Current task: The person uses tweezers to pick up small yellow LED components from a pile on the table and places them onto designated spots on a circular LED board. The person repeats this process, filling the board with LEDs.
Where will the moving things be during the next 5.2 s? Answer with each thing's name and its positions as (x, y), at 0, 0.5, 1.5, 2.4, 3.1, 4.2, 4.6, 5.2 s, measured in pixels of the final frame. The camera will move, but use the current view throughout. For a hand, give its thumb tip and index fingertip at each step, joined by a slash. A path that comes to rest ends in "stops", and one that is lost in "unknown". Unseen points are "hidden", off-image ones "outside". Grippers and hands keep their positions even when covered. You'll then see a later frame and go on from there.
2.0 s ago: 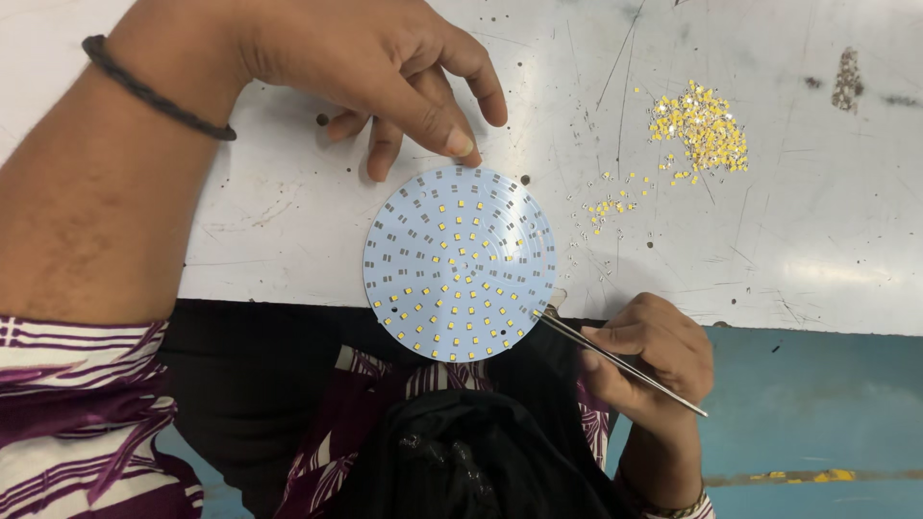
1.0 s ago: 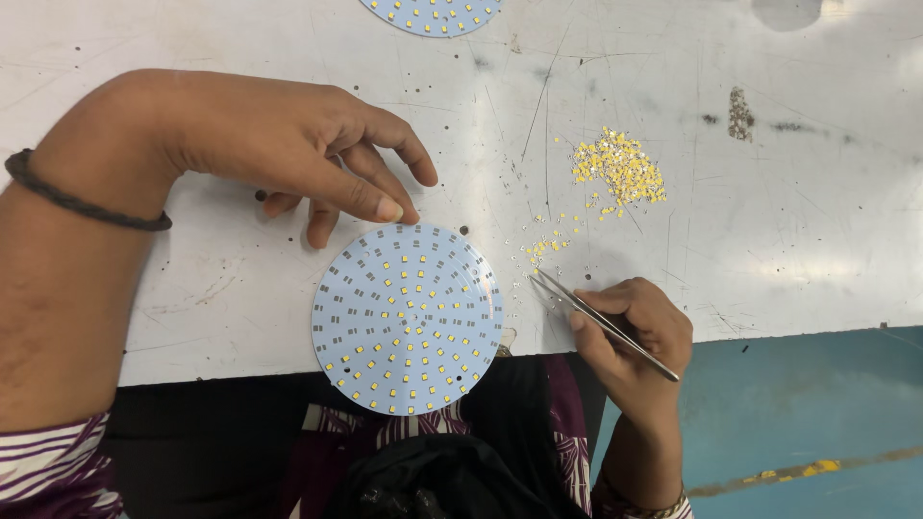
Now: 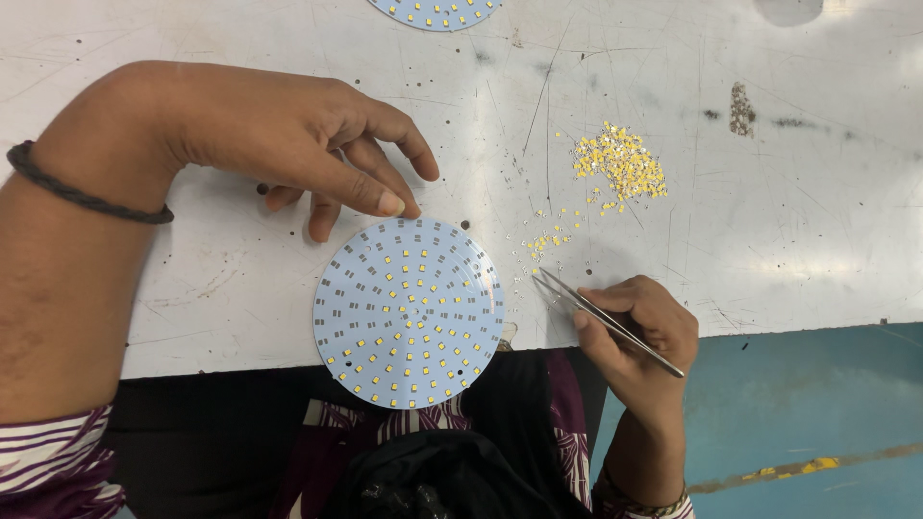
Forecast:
metal tweezers: (610, 323) (608, 323) (534, 315) (485, 310) (497, 304) (636, 384) (567, 382) (650, 354)
round pale blue LED board: (408, 313) (407, 312) (407, 322) (410, 322) (411, 322) (418, 316) (411, 314) (414, 276)
small yellow LED chip: (535, 271) (532, 272) (429, 306) (389, 329) hidden hidden hidden hidden
left hand: (399, 220)/(425, 168) (390, 214)/(423, 166) (384, 227)/(422, 176) (393, 228)/(431, 182) (394, 229)/(434, 181) (395, 218)/(423, 169) (385, 212)/(418, 157) (372, 167)/(403, 120)
right hand: (578, 309)/(590, 298) (573, 311)/(588, 299) (491, 327)/(491, 296) (464, 342)/(438, 305) (473, 333)/(455, 300) (614, 378)/(607, 369) (590, 391)/(583, 404) (627, 329)/(626, 323)

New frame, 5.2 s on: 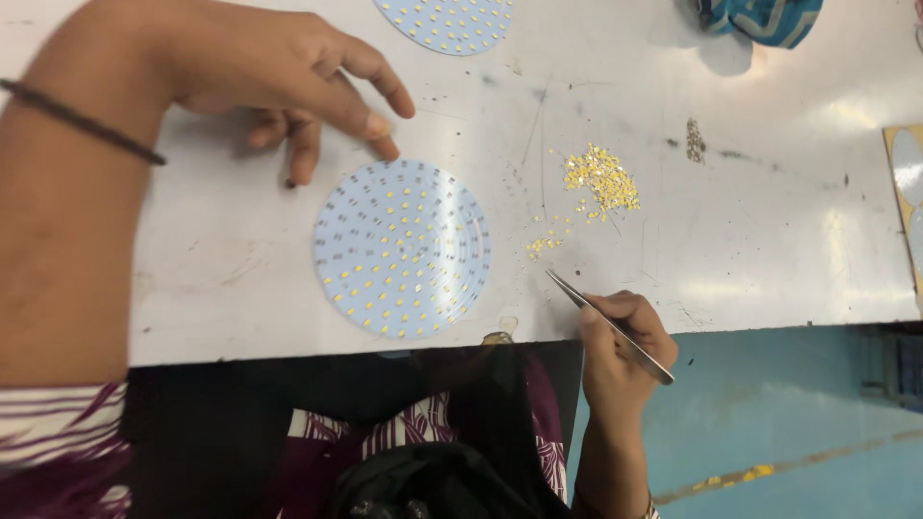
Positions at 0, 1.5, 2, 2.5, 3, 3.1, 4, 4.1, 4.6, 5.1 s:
metal tweezers: (611, 327) (547, 352) (577, 319) (570, 296) (572, 292) (578, 297) (488, 337) (488, 338) (578, 291) (573, 291)
round pale blue LED board: (402, 249) (403, 258) (397, 256) (398, 266) (398, 265) (397, 271) (393, 281) (394, 282) (398, 270) (397, 272)
small yellow LED chip: hidden hidden hidden hidden (509, 240) (507, 249) (412, 291) (412, 292) hidden hidden
left hand: (374, 139)/(397, 110) (368, 153)/(383, 117) (375, 148)/(405, 126) (400, 170)/(415, 141) (394, 167)/(428, 148) (399, 176)/(420, 152) (396, 186)/(414, 159) (399, 186)/(416, 158) (399, 171)/(431, 156) (401, 174)/(427, 154)
right hand: (591, 305)/(590, 301) (510, 337)/(528, 330) (546, 298)/(552, 299) (539, 280)/(551, 273) (544, 277)/(552, 268) (553, 280)/(556, 272) (454, 324)/(469, 312) (453, 326)/(468, 315) (554, 274)/(559, 269) (547, 271)/(556, 264)

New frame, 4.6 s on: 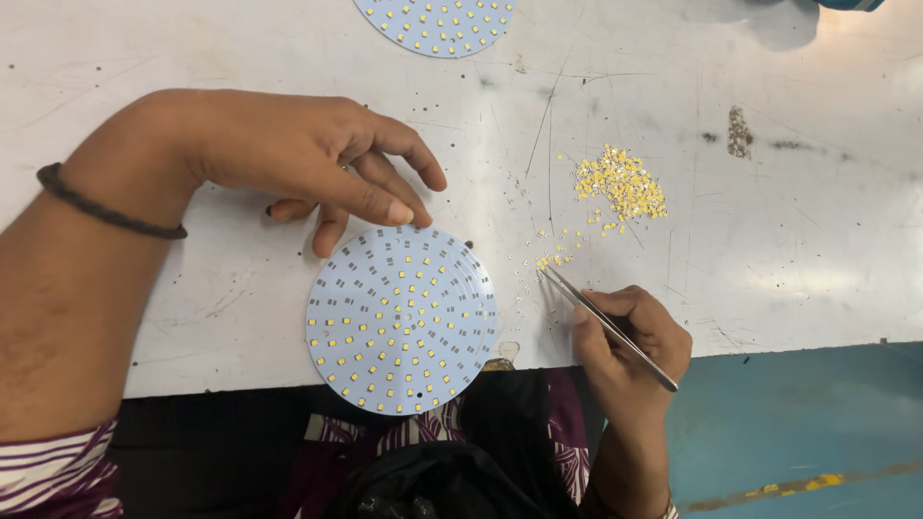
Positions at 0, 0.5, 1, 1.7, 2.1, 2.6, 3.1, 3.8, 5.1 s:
metal tweezers: (610, 327) (603, 326) (608, 325) (602, 347) (522, 380) (630, 331) (627, 332) (566, 394) (625, 333)
small yellow LED chip: hidden (539, 265) (545, 268) (525, 287) (439, 330) hidden hidden hidden hidden
small yellow LED chip: hidden hidden hidden hidden hidden hidden (561, 274) (478, 339) hidden
left hand: (394, 218)/(439, 186) (399, 219)/(436, 183) (397, 219)/(437, 183) (403, 225)/(435, 183) (397, 228)/(432, 184) (401, 220)/(443, 181) (418, 222)/(444, 180) (406, 234)/(432, 192) (415, 221)/(438, 180)
right hand: (582, 307)/(589, 299) (574, 304)/(585, 295) (579, 304)/(588, 294) (567, 318)/(577, 318) (486, 361)/(498, 351) (605, 314)/(605, 302) (598, 312)/(609, 301) (525, 377)/(542, 367) (600, 311)/(606, 304)

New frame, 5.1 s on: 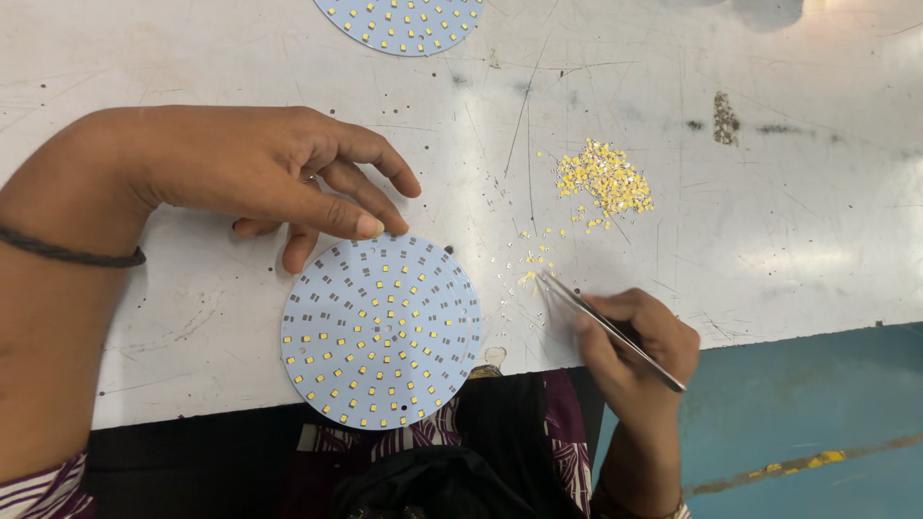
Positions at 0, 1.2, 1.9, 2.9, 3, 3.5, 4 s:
metal tweezers: (613, 332) (609, 336) (524, 401) (596, 378) (596, 376) (567, 407) (518, 441)
small yellow LED chip: hidden (532, 281) (440, 360) hidden hidden hidden hidden
small yellow LED chip: hidden hidden hidden (513, 336) (512, 336) (478, 359) (441, 384)
left hand: (381, 235)/(407, 186) (378, 242)/(402, 190) (360, 248)/(388, 199) (354, 235)/(399, 192) (350, 233)/(396, 187) (349, 246)/(387, 203) (351, 246)/(383, 202)
right hand: (587, 310)/(592, 302) (578, 320)/(588, 310) (484, 385)/(502, 375) (562, 368)/(573, 351) (561, 367)/(573, 350) (518, 392)/(533, 379) (478, 414)/(504, 416)

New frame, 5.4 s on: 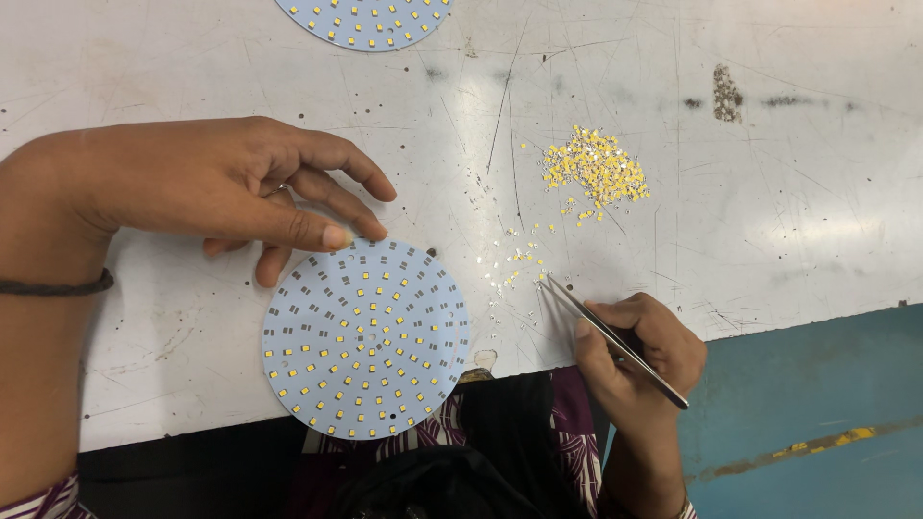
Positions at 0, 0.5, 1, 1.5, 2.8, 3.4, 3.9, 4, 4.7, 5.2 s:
metal tweezers: (614, 342) (586, 394) (527, 451) (592, 373) (592, 321) (568, 401) (551, 405) (547, 406) (599, 324) (587, 322)
small yellow LED chip: (544, 277) (499, 336) (450, 389) hidden hidden hidden hidden hidden hidden hidden
small yellow LED chip: hidden hidden hidden hidden (519, 265) (479, 363) (468, 363) hidden hidden hidden
left hand: (355, 247)/(381, 190) (335, 252)/(381, 202) (341, 249)/(364, 192) (336, 232)/(387, 186) (359, 235)/(390, 181) (352, 239)/(387, 188) (352, 235)/(384, 183) (345, 238)/(392, 185) (351, 227)/(395, 176) (362, 229)/(394, 173)
right hand: (586, 314)/(595, 313) (546, 368)/(568, 367) (490, 424)/(511, 426) (551, 337)/(570, 344) (561, 304)/(571, 292) (524, 383)/(539, 377) (511, 389)/(531, 384) (506, 391)/(526, 385) (560, 313)/(572, 302) (548, 314)/(563, 299)

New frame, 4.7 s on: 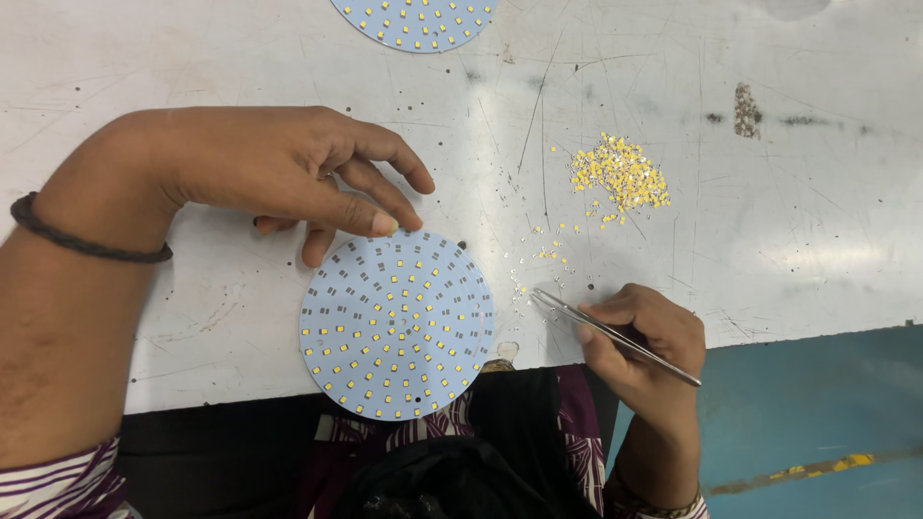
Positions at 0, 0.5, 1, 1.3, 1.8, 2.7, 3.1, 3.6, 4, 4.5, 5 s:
metal tweezers: (617, 337) (605, 334) (614, 329) (618, 328) (636, 323) (540, 340) (472, 349) (526, 344) (848, 285) hidden hidden
round pale blue LED board: (397, 324) (398, 324) (398, 324) (400, 323) (401, 327) (402, 326) (398, 331) (394, 330) (412, 316) (402, 300) (402, 300)
small yellow LED chip: hidden hidden (533, 279) (538, 278) (547, 276) (448, 295) (400, 279) hidden hidden hidden hidden
left hand: (386, 230)/(426, 184) (395, 233)/(425, 181) (394, 233)/(422, 180) (395, 233)/(423, 178) (395, 231)/(427, 180) (400, 232)/(437, 179) (397, 237)/(437, 180) (388, 233)/(427, 177) (429, 218)/(446, 158) (357, 198)/(404, 120) (351, 109)/(376, 21)
right hand: (579, 324)/(591, 314) (567, 325)/(583, 310) (577, 316)/(591, 303) (583, 313)/(593, 304) (598, 309)/(605, 297) (502, 326)/(516, 315) (439, 321)/(457, 323) (479, 319)/(489, 315) (874, 292)/(849, 281) (907, 296)/(890, 256) (754, 235)/(717, 196)

